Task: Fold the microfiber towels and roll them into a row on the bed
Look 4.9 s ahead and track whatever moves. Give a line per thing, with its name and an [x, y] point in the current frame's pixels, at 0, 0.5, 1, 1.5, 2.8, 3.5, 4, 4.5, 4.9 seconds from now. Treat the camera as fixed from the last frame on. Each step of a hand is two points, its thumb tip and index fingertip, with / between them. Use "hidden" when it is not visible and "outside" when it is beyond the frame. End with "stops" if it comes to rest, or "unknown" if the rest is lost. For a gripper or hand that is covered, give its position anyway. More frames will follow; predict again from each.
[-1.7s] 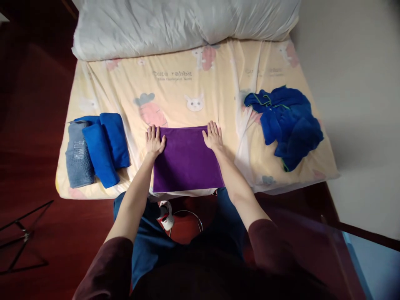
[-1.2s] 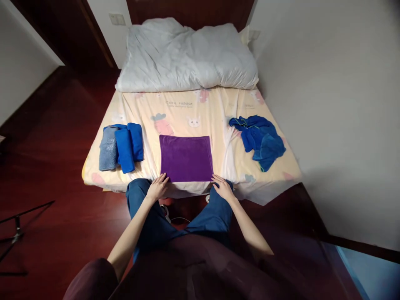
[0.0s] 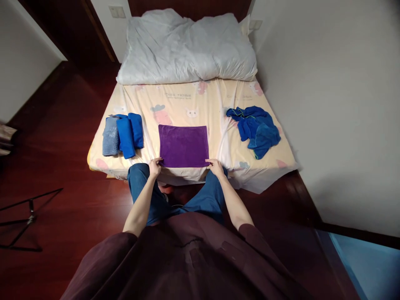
left hand: [158, 166]/[164, 160] [159, 160]/[162, 158] [160, 158]/[159, 158] [160, 158]/[157, 154] [157, 168]/[164, 164] [159, 155]/[158, 155] [164, 161]/[166, 156] [164, 162]/[169, 154] [157, 166]/[164, 160]
right hand: [211, 165]/[204, 161] [211, 161]/[207, 158] [209, 153]/[209, 154] [213, 153]/[213, 152] [209, 166]/[204, 161] [207, 151]/[208, 156] [205, 157]/[202, 153] [204, 156]/[197, 151] [207, 162]/[202, 156]

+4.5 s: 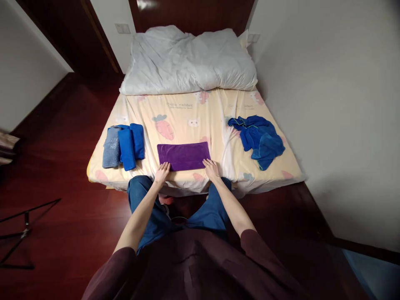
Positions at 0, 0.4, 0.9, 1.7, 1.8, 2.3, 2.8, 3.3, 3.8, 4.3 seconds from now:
purple microfiber towel: [184, 156] [183, 162] [183, 161] [182, 161] [183, 161] [183, 161] [183, 166] [183, 162] stops
left hand: [166, 173]/[171, 165] [158, 178]/[165, 171] [159, 170]/[160, 168] [167, 176]/[172, 168] [168, 177]/[173, 168] [164, 174]/[170, 165] [159, 176]/[165, 169] [160, 163]/[159, 160] [177, 169]/[178, 159] [168, 167]/[163, 157]
right hand: [206, 167]/[200, 162] [210, 173]/[205, 167] [208, 166]/[208, 167] [200, 169]/[197, 163] [198, 171]/[193, 165] [203, 168]/[196, 162] [207, 170]/[203, 162] [203, 157]/[206, 153] [191, 163]/[189, 155] [202, 165]/[199, 158]

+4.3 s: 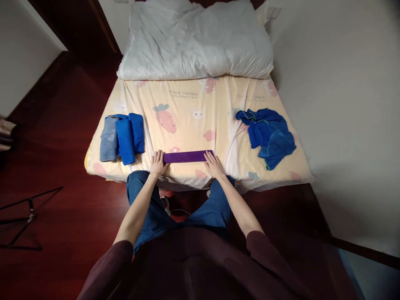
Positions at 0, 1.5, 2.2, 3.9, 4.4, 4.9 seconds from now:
purple microfiber towel: [185, 157] [165, 133] [145, 135] stops
long blue towel with a pink stain: [279, 146] [279, 146] [279, 146] [279, 146] [276, 143] [261, 144]
left hand: [168, 163]/[164, 152] [144, 116]/[143, 114] [126, 120]/[125, 119] [165, 194]/[169, 181] unknown
right hand: [205, 162]/[203, 154] [180, 154]/[179, 149] [147, 157]/[146, 153] [235, 184]/[234, 178] [262, 148]/[262, 149] [232, 160]/[228, 158]

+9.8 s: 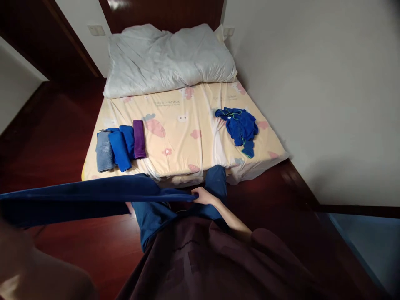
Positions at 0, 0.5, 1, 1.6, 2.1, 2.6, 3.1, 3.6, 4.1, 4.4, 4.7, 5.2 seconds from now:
long blue towel with a pink stain: [94, 200] [85, 205] [151, 169] [186, 138] [197, 155] [192, 119] [192, 150] stops
right hand: [193, 201]/[194, 200] [194, 202]/[192, 201] [240, 139]/[242, 138] [269, 129]/[272, 128] [263, 123]/[261, 122] [255, 121]/[251, 119] [239, 159]/[235, 159] [231, 147]/[229, 142] [242, 140]/[243, 137] [230, 141]/[229, 136] [232, 142]/[232, 138] [225, 162]/[222, 160]

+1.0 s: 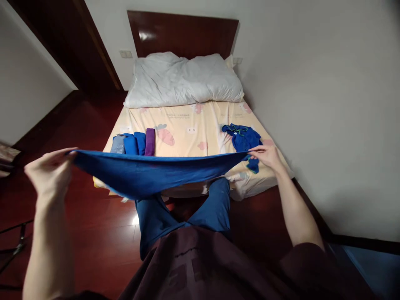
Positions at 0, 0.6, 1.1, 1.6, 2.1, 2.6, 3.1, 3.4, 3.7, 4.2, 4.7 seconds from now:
long blue towel with a pink stain: [159, 172] [196, 146] [204, 163] [202, 131] [199, 159] stops
right hand: [246, 152]/[248, 151] [274, 145]/[277, 145] [268, 140]/[267, 139] [261, 137]/[257, 135] [244, 173]/[240, 172] [237, 161]/[235, 155] [248, 155]/[249, 152] [236, 155]/[235, 150] [238, 155]/[238, 152] [231, 174]/[227, 172] [230, 172]/[227, 172]

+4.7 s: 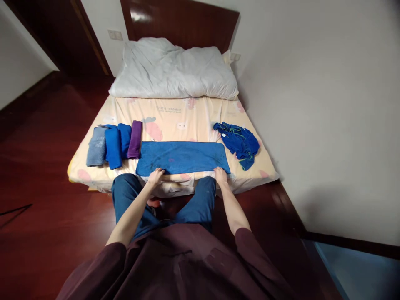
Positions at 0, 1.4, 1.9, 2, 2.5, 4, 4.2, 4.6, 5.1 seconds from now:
left hand: [162, 176]/[164, 175] [160, 175]/[163, 175] [162, 175]/[164, 176] [161, 174]/[163, 174] [154, 169]/[149, 163] [159, 169]/[157, 164] [159, 168]/[157, 164] [138, 155]/[140, 149] [153, 151]/[153, 145]
right hand: [217, 172]/[214, 171] [216, 170]/[214, 169] [215, 173]/[213, 172] [213, 171]/[212, 169] [215, 171]/[217, 166] [220, 164]/[223, 160] [221, 166]/[225, 162] stops

